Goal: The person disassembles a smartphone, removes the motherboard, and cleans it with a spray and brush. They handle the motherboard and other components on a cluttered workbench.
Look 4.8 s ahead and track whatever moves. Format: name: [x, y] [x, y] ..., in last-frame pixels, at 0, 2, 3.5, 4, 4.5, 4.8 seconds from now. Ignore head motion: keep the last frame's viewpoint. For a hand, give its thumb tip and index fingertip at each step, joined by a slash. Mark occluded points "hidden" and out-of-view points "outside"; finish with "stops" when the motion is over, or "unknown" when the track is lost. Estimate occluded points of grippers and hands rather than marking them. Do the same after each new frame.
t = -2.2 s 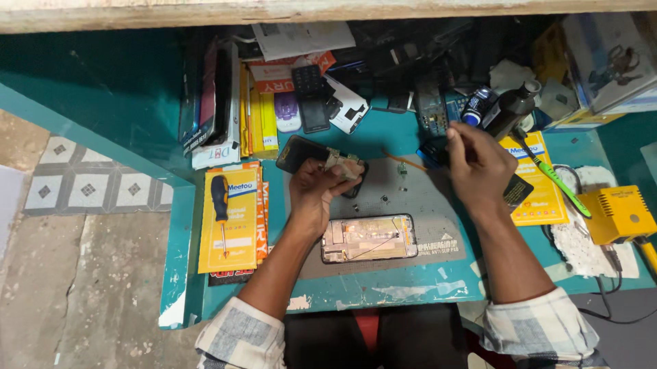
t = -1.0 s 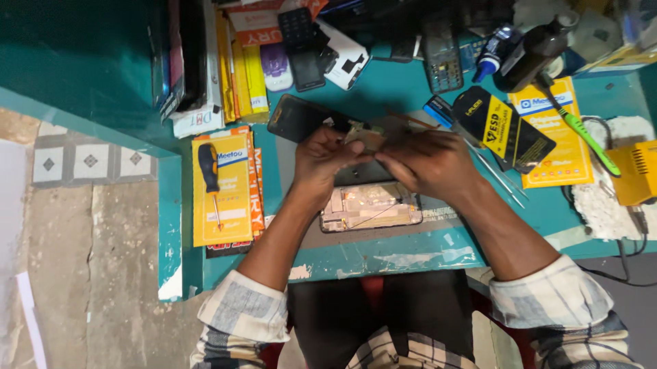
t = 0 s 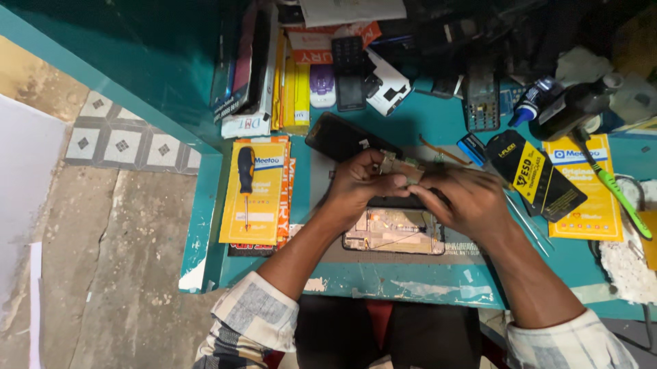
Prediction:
green phone motherboard: [401, 170] [375, 170] [387, 160] stops
left hand: [400, 180]/[395, 167] [377, 174]/[379, 162] [387, 167]/[385, 156] stops

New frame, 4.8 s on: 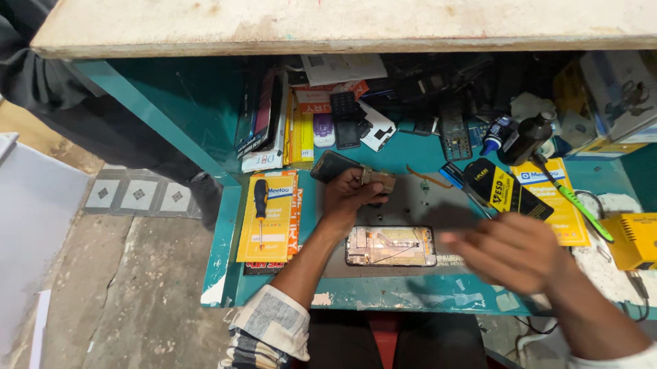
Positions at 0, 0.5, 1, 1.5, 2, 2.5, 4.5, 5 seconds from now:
green phone motherboard: [378, 181] [383, 184] [390, 187] [392, 179] [398, 186] [399, 191] [411, 178] [411, 178]
left hand: [379, 185]/[377, 176] [382, 189]/[380, 179] [388, 195]/[385, 185] [378, 187]/[383, 180] [381, 193]/[390, 186] [386, 201]/[391, 193] outside [36, 132]/outside
right hand: [462, 239]/[452, 230] [400, 209]/[399, 198] [402, 202]/[406, 175] [402, 196]/[407, 166] [415, 195]/[418, 186] [419, 194]/[418, 189] [427, 181]/[424, 183] [428, 184]/[424, 184]

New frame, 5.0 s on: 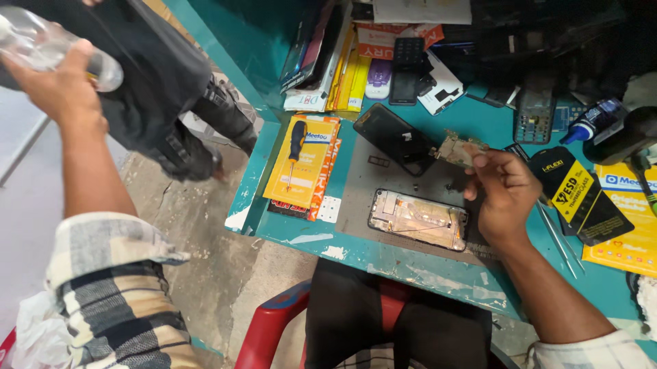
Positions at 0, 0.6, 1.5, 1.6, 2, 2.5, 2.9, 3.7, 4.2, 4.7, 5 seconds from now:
green phone motherboard: [462, 151] [464, 150] [484, 142] [482, 140] [477, 140] [476, 141] [481, 143] [466, 141] [451, 140] [436, 131] [429, 126]
clear spray bottle: [53, 51] [137, 61] [352, 146] [356, 142] [357, 146] [357, 159] [355, 156] [355, 156] [355, 156] [474, 181] [552, 212]
left hand: [85, 24]/outside [171, 54]/[110, 19] [384, 169]/[363, 124] [387, 162]/[365, 120] [384, 166]/[359, 126] [386, 175]/[350, 128] [441, 177]/[442, 145] [448, 148]/[450, 146] [433, 138]/[438, 136] [429, 136]/[435, 133] [416, 127]/[428, 121]
right hand: [480, 161]/[476, 160] [485, 162]/[480, 161] [504, 153]/[498, 153] [502, 152]/[499, 151] [500, 149]/[496, 153] [497, 151]/[494, 152] [503, 152]/[499, 150] [491, 156]/[505, 156] [325, 175]/[340, 118] [421, 185]/[570, 109] [569, 208]/[652, 75]

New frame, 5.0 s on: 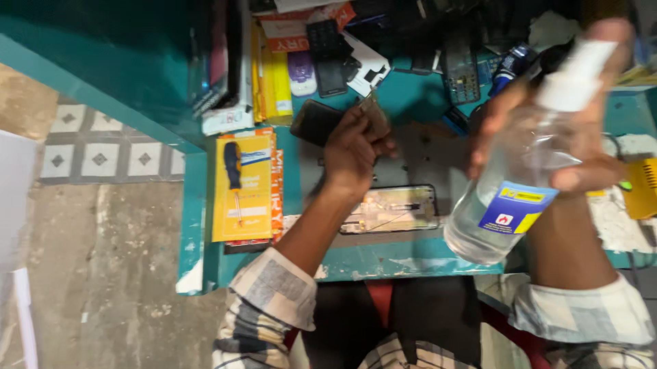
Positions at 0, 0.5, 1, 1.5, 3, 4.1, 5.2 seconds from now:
green phone motherboard: [374, 116] [359, 135] [373, 140] [376, 149] [392, 182] [394, 292] [389, 277]
clear spray bottle: [518, 174] [452, 191] [473, 179] [437, 187] [532, 245] [439, 333] [438, 316]
left hand: [360, 120]/[370, 111] [336, 105]/[386, 105] [350, 106]/[398, 122] [351, 117]/[398, 135] [359, 141]/[414, 161] [366, 255]/[414, 277] [362, 243]/[415, 258]
right hand: [557, 180]/[604, 23] [440, 195]/[447, 111] [450, 181]/[448, 133] [416, 194]/[399, 144] [547, 275]/[534, 163] [406, 345]/[417, 289] [411, 330]/[414, 271]

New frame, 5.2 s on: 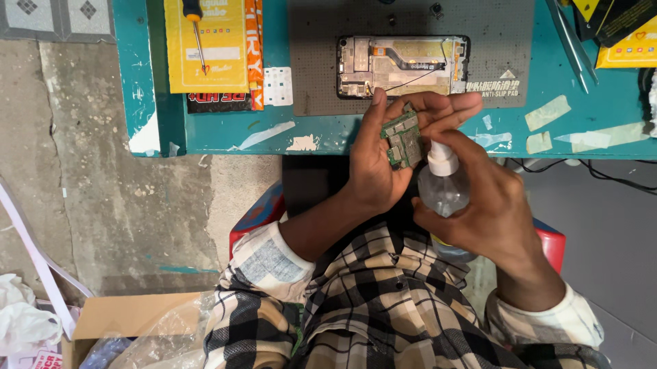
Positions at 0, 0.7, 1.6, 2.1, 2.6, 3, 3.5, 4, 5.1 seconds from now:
green phone motherboard: [402, 139] [402, 131] [393, 104] [393, 104] [391, 103] [394, 104] [391, 108] [382, 113] [384, 124]
clear spray bottle: [445, 195] [482, 189] outside outside outside outside outside [611, 91] [611, 91]
green and black toothbrush: outside outside outside outside outside outside outside hidden [452, 94]
left hand: [372, 92]/[443, 114] [373, 81]/[446, 105] [367, 53]/[432, 75] [366, 50]/[433, 76] [363, 52]/[428, 76] [365, 54]/[427, 78] [361, 58]/[427, 79] [358, 61]/[425, 90] [358, 70]/[428, 83]
right hand: [418, 204]/[439, 131] [453, 193]/[508, 121] outside outside outside outside outside [571, 161]/[588, 149] [404, 101]/[404, 91]

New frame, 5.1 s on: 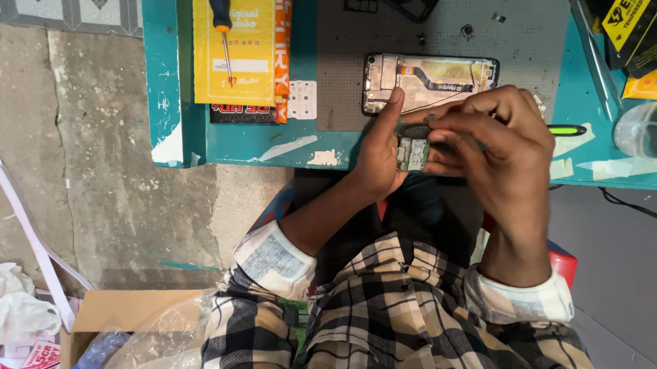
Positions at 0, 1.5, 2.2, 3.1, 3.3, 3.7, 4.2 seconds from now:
green phone motherboard: [413, 147] [412, 147] [417, 152] [412, 148] [408, 150] [415, 144] [421, 134]
green and black toothbrush: [495, 130] [486, 131] [493, 138] [492, 124] [484, 128] [501, 113] [534, 61]
left hand: [391, 93]/[460, 108] [376, 99]/[459, 109] [379, 102]/[461, 110] [367, 108]/[453, 106] [365, 105]/[452, 113] [369, 104]/[457, 112] [381, 95]/[460, 109]
right hand: [441, 131]/[443, 122] [432, 132]/[433, 129] [433, 140]/[443, 132] [422, 121]/[453, 113] [418, 126]/[449, 111] [418, 160]/[435, 118] [433, 157]/[429, 97]

